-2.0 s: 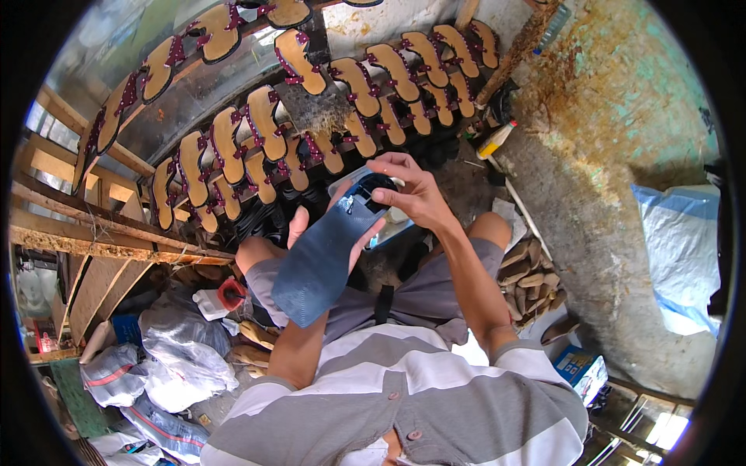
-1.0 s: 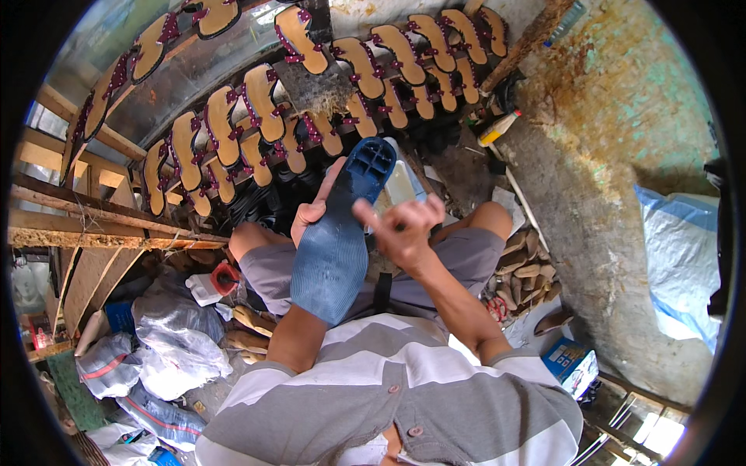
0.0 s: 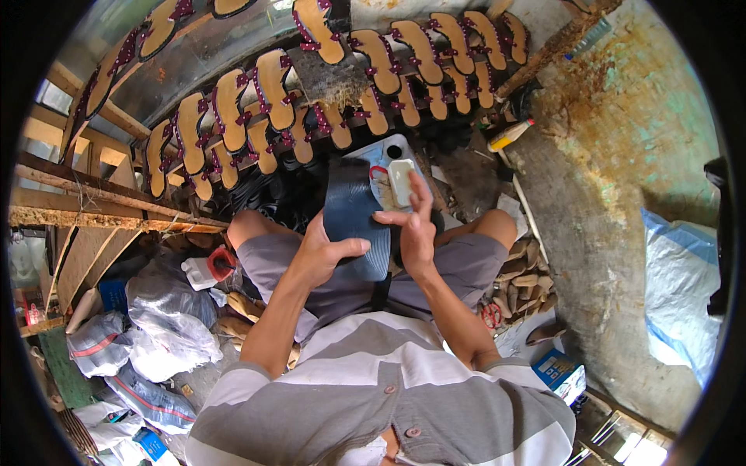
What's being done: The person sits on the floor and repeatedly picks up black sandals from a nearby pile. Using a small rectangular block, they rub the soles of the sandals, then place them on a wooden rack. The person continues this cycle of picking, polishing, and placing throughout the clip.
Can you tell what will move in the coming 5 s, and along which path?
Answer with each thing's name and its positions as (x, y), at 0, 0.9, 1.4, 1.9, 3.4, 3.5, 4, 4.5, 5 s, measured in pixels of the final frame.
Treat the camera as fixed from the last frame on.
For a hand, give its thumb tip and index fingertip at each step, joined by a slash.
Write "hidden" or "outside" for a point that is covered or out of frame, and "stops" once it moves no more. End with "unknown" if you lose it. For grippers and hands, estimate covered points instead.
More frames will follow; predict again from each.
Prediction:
black sandal sole: (353, 218) (323, 198) (355, 258) (347, 249) (329, 211) (329, 210) (341, 211) (335, 240) (315, 215)
left hand: (366, 243)/(362, 205) (377, 220)/(351, 184) (335, 216)/(380, 203) (320, 208)/(345, 180) (301, 182)/(310, 169) (304, 180)/(313, 168) (316, 173)/(332, 157) (322, 188)/(349, 176) (288, 180)/(308, 165)
right hand: (419, 213)/(379, 211) (401, 233)/(406, 180) (408, 201)/(383, 184) (432, 187)/(387, 198) (399, 199)/(408, 186) (404, 195)/(403, 186) (368, 245)/(348, 224) (361, 230)/(349, 209) (334, 270)/(328, 241)

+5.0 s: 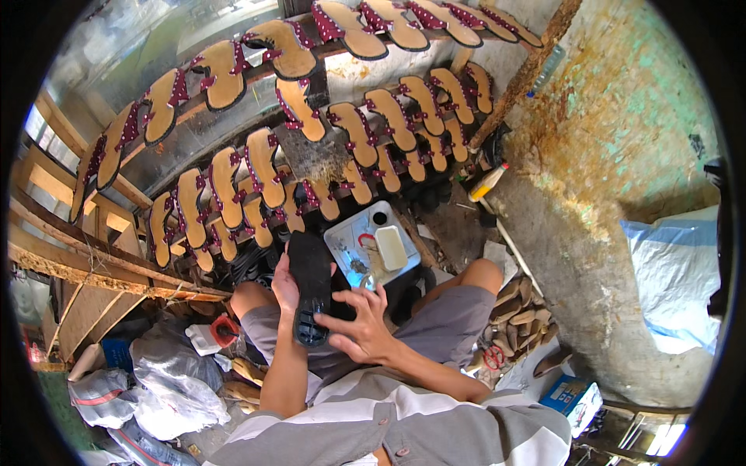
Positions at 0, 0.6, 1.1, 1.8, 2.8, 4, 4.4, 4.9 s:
black sandal sole: (311, 285) (328, 268) (367, 146) hidden hidden hidden hidden hidden
black sandal sole: hidden hidden hidden hidden hidden (218, 337) (301, 244) (260, 221)
left hand: (285, 255)/(301, 240) (295, 261)/(283, 228) (278, 263)/(287, 246) (290, 292)/(292, 285) (224, 343)/(222, 337) (219, 345)/(217, 306) (277, 237)/(303, 207) (227, 221)/(250, 182)
right hand: (333, 334)/(325, 308) (356, 280)/(370, 233) (414, 183)/(442, 100) unknown

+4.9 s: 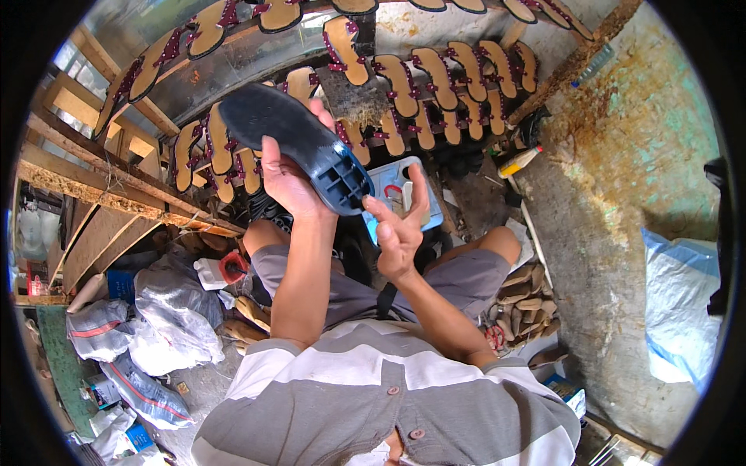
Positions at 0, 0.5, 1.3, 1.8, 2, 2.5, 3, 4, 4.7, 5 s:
black sandal sole: (296, 142) (339, 247) (348, 238) (340, 252) (331, 245) (338, 238) (345, 226) (365, 220) (338, 246) (332, 253)
left hand: (262, 137)/(292, 104) (318, 209)/(360, 187) (321, 214)/(351, 167) (322, 229)/(349, 181) (315, 224)/(340, 176) (328, 219)/(336, 195) (354, 243)/(348, 223) (369, 231)/(368, 203) (334, 224)/(370, 227) (309, 225)/(354, 215)
right hand: (376, 224)/(361, 204) (387, 189)/(378, 165) (394, 223)/(375, 198) (347, 227)/(354, 181) (347, 230)/(356, 181) (361, 266)/(369, 210) (414, 216)/(420, 218) (409, 226)/(382, 224) (388, 224)/(401, 183) (400, 215)/(417, 203)

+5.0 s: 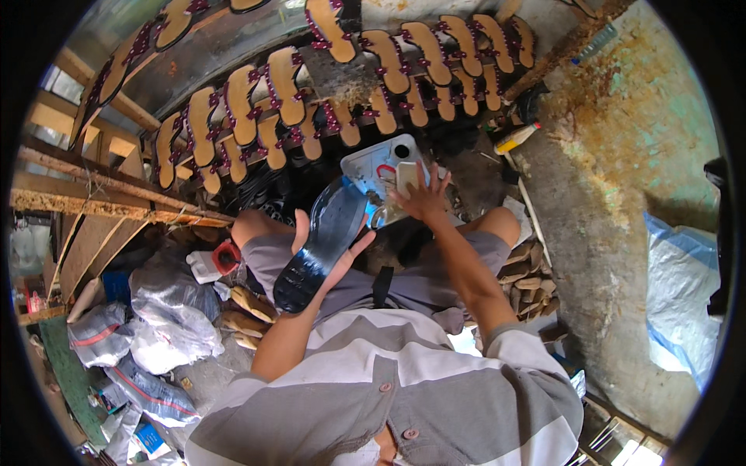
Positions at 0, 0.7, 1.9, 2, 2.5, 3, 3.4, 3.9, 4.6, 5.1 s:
black sandal sole: (323, 242) (335, 245) (331, 199) (323, 200) (327, 232) (313, 220) (313, 212) (310, 189) (284, 200) (381, 116)
left hand: (297, 214)/(345, 200) (310, 207)/(354, 187) (297, 171)/(325, 154) (293, 171)/(314, 146) (309, 188)/(332, 162) (282, 176)/(319, 158) (282, 176)/(300, 150) (274, 167)/(285, 148) (241, 190)/(229, 162) (255, 224)/(267, 183)
right hand: (393, 196)/(411, 182) (419, 170)/(383, 164) (367, 241)/(344, 231) (381, 241)/(343, 245) (353, 204)/(350, 174) (320, 265)/(308, 228) (329, 214)/(320, 191) (303, 263)/(300, 221) (332, 220)/(339, 186) (424, 144)/(444, 67)

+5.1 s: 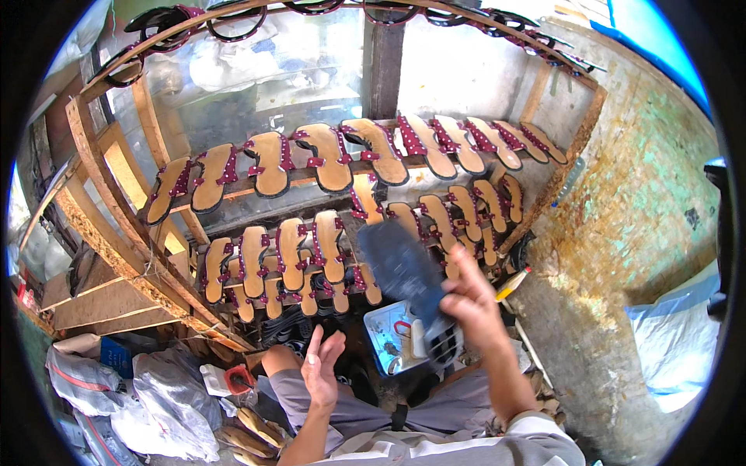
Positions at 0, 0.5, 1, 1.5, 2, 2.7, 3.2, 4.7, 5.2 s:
black sandal sole: (411, 285) (533, 199) (547, 137) (552, 147) stops
black sandal sole: hidden hidden hidden hidden (272, 409) (270, 417) (314, 325) (364, 392) (355, 384)
left hand: (310, 357)/(317, 327) (287, 374)/(295, 367) (298, 369)/(299, 363) (300, 371)/(300, 366) (265, 410)/(267, 408) (256, 411)/(265, 409) (316, 347)/(315, 313) (350, 363)/(375, 334) (342, 347)/(369, 336)
right hand: (445, 307)/(459, 251) (557, 207)/(562, 179) (555, 123)/(555, 116) (551, 190)/(553, 172) (437, 357)/(441, 343) (414, 356)/(426, 336) (436, 324)/(416, 336) (411, 337)/(394, 323) (418, 372)/(403, 354)

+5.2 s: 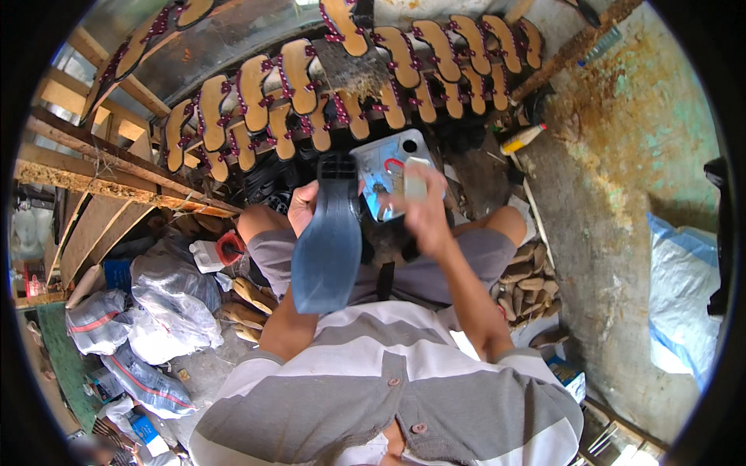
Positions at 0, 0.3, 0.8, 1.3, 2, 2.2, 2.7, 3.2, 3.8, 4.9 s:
black sandal sole: (329, 235) (361, 265) (361, 216) (375, 228) (322, 176) (314, 173) (343, 230) (354, 225) (352, 206) (353, 212)
left hand: (310, 188)/(345, 174) (361, 251)/(367, 232) (369, 228)/(364, 188) (377, 238)/(376, 186) (341, 178)/(312, 152) (332, 174)/(295, 156) (308, 189)/(360, 172) (322, 186)/(358, 180) (321, 164)/(359, 145) (326, 176)/(349, 164)
right hand: (403, 220)/(386, 196) (399, 201)/(414, 190) (410, 182)/(386, 165) (405, 184)/(375, 181) (417, 232)/(379, 226) (396, 221)/(364, 211) (380, 176)/(385, 139) (408, 165)/(381, 157) (397, 252)/(380, 224) (394, 211)/(371, 199)

